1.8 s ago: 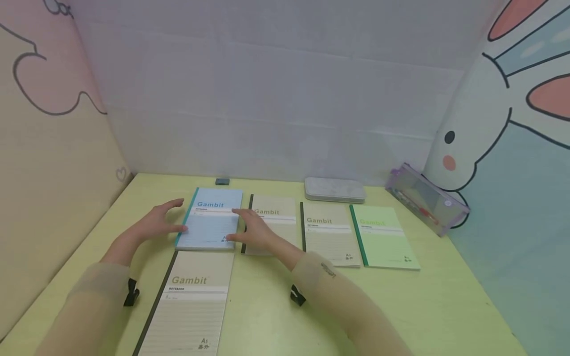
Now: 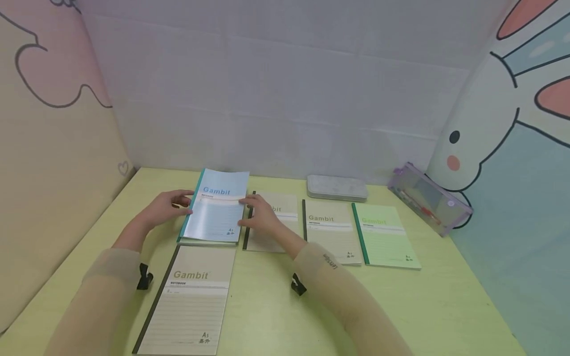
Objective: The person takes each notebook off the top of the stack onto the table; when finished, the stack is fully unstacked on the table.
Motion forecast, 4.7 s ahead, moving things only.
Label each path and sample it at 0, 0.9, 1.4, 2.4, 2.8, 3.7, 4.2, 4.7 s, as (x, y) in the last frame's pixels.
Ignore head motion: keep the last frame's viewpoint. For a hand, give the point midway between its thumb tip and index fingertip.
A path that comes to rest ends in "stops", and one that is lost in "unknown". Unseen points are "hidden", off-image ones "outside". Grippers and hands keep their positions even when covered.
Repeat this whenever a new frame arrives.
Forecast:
light blue Gambit notebook: (216, 205) (230, 190) (245, 189) (268, 240) (273, 269) (268, 301) stops
left hand: (192, 201) (203, 183) (215, 182) (235, 228) (240, 254) (243, 287) (241, 286) (231, 253)
right hand: (237, 212) (253, 194) (270, 192) (297, 243) (300, 267) (292, 301) (291, 296) (288, 262)

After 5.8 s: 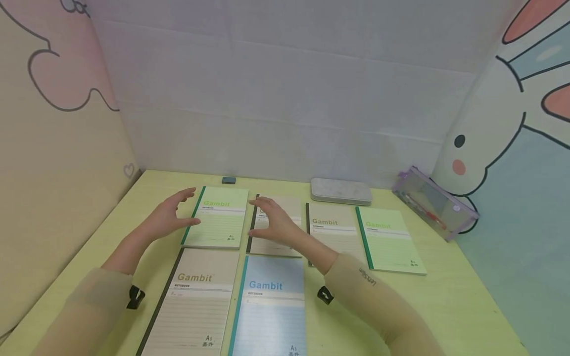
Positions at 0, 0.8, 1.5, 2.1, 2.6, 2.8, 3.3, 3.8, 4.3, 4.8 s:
light green Gambit notebook: (217, 216) (217, 216) (217, 215) (218, 215) (220, 210) (222, 205) (228, 197) (239, 188) (260, 189) (290, 197)
right hand: (247, 217) (235, 220) (236, 222) (238, 222) (239, 222) (239, 220) (247, 205) (262, 195) (286, 192) (320, 202)

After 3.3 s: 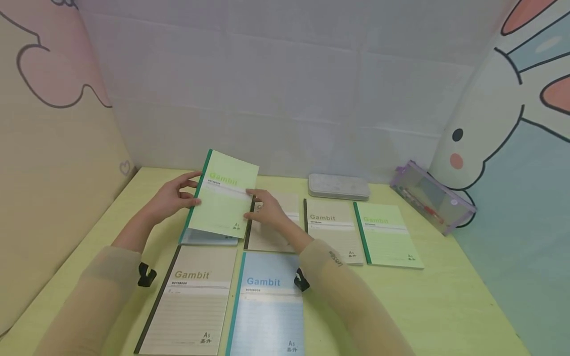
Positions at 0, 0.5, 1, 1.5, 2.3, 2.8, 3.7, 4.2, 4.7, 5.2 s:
light green Gambit notebook: (224, 194) (235, 185) (256, 185) (286, 193) (335, 254) (339, 289) (337, 309) (336, 311) stops
left hand: (201, 186) (210, 179) (229, 175) (258, 181) (305, 233) (314, 265) (314, 287) (313, 290) (312, 272) (274, 226)
right hand: (244, 202) (259, 191) (283, 188) (318, 198) (364, 246) (359, 275) (354, 294) (354, 296) (352, 281) (326, 231)

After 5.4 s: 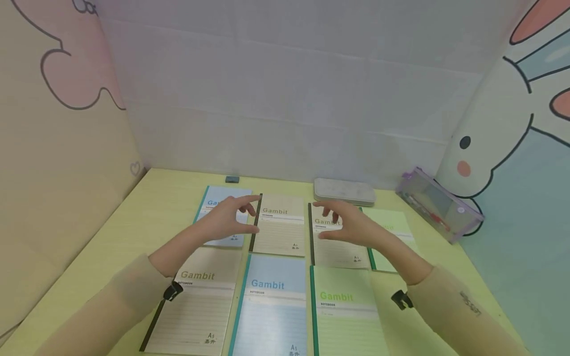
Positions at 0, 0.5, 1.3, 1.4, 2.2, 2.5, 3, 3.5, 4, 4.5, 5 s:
light blue Gambit notebook: (220, 213) (220, 213) (220, 213) (224, 215) (223, 211) (225, 208) (232, 203) (243, 189) (263, 174) (290, 167) (327, 174)
left hand: (259, 214) (214, 200) (201, 213) (201, 214) (198, 205) (200, 204) (206, 198) (215, 186) (232, 172) (258, 165) (292, 166)
right hand: (315, 221) (266, 213) (237, 225) (237, 225) unknown

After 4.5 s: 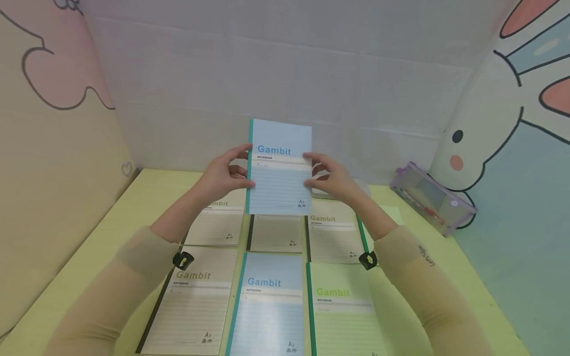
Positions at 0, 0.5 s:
light blue Gambit notebook: (280, 167) (316, 173)
left hand: (251, 165) (285, 165)
right hand: (303, 170) (340, 178)

